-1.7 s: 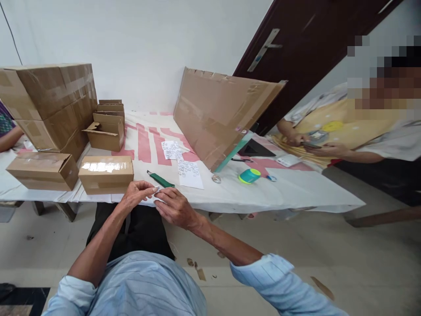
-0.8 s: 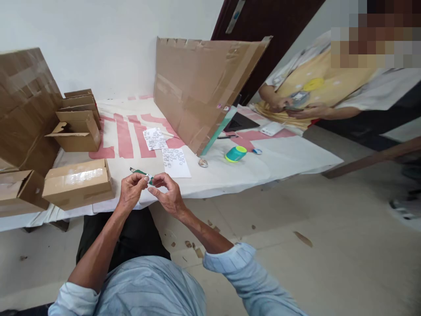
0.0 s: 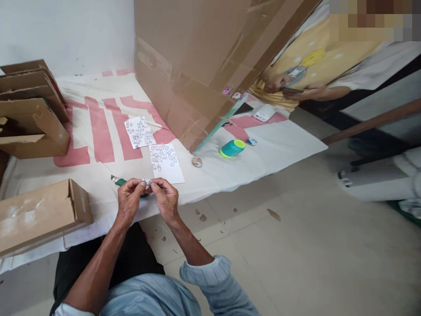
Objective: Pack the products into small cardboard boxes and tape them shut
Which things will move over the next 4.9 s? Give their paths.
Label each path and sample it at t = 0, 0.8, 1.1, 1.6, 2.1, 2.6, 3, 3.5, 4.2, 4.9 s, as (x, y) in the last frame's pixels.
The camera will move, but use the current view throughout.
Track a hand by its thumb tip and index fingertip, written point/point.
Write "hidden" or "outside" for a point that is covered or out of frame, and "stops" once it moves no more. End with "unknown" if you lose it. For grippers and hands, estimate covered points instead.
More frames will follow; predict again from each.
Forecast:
small metal buckle: (146, 183) (143, 183) (143, 183) (143, 183) (142, 183) (148, 198) (150, 201) (167, 166) stops
small metal buckle: (149, 183) (167, 162) (165, 162) (165, 164) hidden hidden hidden hidden hidden hidden
left hand: (148, 181)/(146, 188) (143, 182)/(142, 191) (143, 182)/(142, 190) (142, 182)/(141, 190) (141, 183)/(141, 190) (149, 200)/(144, 206) (152, 203)/(145, 209) (152, 204)/(152, 206) stops
right hand: (151, 183)/(149, 186) (169, 162)/(168, 166) (168, 163)/(167, 167) (167, 163)/(166, 167) (166, 160)/(164, 165) (146, 199)/(148, 201) (150, 200)/(151, 204) (168, 167)/(168, 170) stops

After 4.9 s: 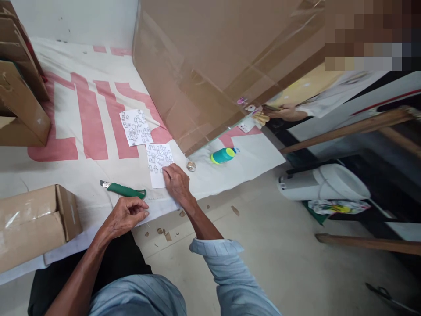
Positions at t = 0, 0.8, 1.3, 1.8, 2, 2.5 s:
small taped cardboard box: (37, 226) (37, 226) (28, 219) (64, 212) (69, 209) (61, 210)
left hand: (149, 214)/(147, 214) (117, 264)/(122, 263) outside outside outside outside
right hand: (165, 171)/(161, 173) (125, 199)/(126, 194) stops

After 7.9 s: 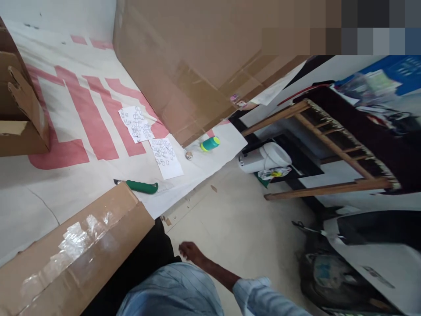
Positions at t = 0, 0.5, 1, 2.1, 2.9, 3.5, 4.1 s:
small taped cardboard box: hidden hidden hidden (104, 268) (104, 272) (105, 279) (101, 269)
green utility knife: (138, 186) (138, 186) (138, 186) (138, 186) (122, 219) (83, 261) (62, 263)
right hand: (179, 247)/(183, 252) (176, 187)/(171, 186) (166, 195)/(160, 192) (145, 206)/(137, 199) (135, 244)/(134, 233) (75, 315)/(94, 280) (60, 287)/(91, 255)

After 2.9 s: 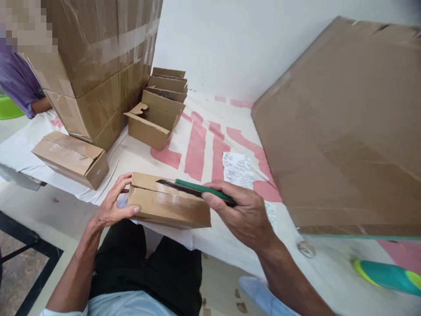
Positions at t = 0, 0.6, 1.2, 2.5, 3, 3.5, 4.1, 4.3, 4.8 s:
small taped cardboard box: (168, 202) (162, 206) (172, 201) (204, 183) (195, 184) (194, 189) (185, 186) stops
green utility knife: (196, 189) (166, 185) (160, 179) hidden hidden (213, 222) stops
pink and white pouch: hidden hidden hidden hidden (177, 185) (177, 185) (168, 185) stops
left hand: (139, 208)/(138, 183) (140, 210)/(138, 183) (138, 205)/(137, 180) (142, 186)/(137, 162) (150, 197)/(140, 157) (146, 200)/(137, 156) (149, 205)/(139, 164) stops
right hand: (204, 191)/(202, 195) (169, 184)/(173, 190) (164, 177)/(176, 182) (195, 189)/(195, 171) (194, 210)/(191, 210) (198, 181)/(197, 186) (185, 188)/(182, 187) (180, 192)/(179, 185) (183, 188)/(177, 178)

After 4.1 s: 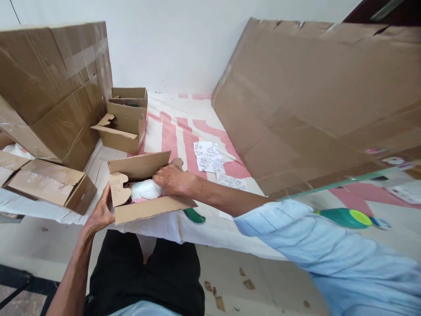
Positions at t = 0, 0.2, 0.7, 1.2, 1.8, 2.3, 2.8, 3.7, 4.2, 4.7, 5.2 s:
small taped cardboard box: (146, 191) (145, 191) (146, 194) (145, 206) (148, 223) (148, 223) (148, 223) (148, 223) (149, 191) (156, 205) (158, 205)
pink and white pouch: (146, 190) (146, 190) (145, 190) (144, 193) (164, 183) (130, 175) (127, 149) (128, 70) (99, 118) (124, 157) (124, 149)
left hand: (129, 215)/(115, 176) (129, 215)/(115, 177) (127, 216)/(116, 177) (127, 220)/(119, 178) (115, 215)/(108, 176) (115, 174)/(110, 134) (119, 146)/(119, 138) (103, 96)/(85, 50) (100, 125)/(72, 97) (118, 163)/(108, 148) (118, 157)/(109, 148)
right hand: (163, 189)/(160, 189) (159, 194)/(157, 187) (158, 190)/(152, 182) (156, 194)/(150, 184) (184, 179)/(175, 158) (176, 166)/(160, 143) (151, 144)/(143, 142) (170, 125)/(184, 40) (171, 164)/(169, 159) (186, 182)/(173, 177) (189, 178)/(177, 177)

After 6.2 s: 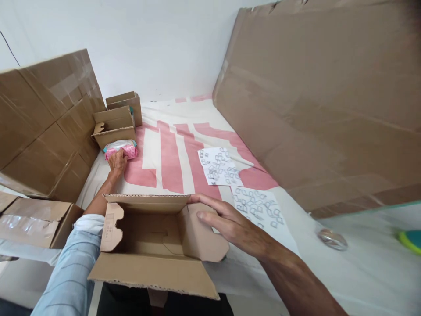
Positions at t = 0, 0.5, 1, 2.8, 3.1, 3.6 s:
small taped cardboard box: (157, 241) (158, 229) (129, 175) (115, 147) stops
green utility knife: (205, 254) (205, 254) (205, 254) (194, 234) (194, 241) (194, 235)
pink and white pouch: (121, 150) (138, 137) stops
left hand: (126, 156)/(126, 157) (112, 166)/(112, 164) (127, 215)/(126, 212) unknown
right hand: (195, 214)/(180, 203) (200, 214)/(183, 203) (159, 163)/(154, 161) (194, 235)/(189, 224) (194, 242)/(190, 229) (193, 236)/(190, 226)

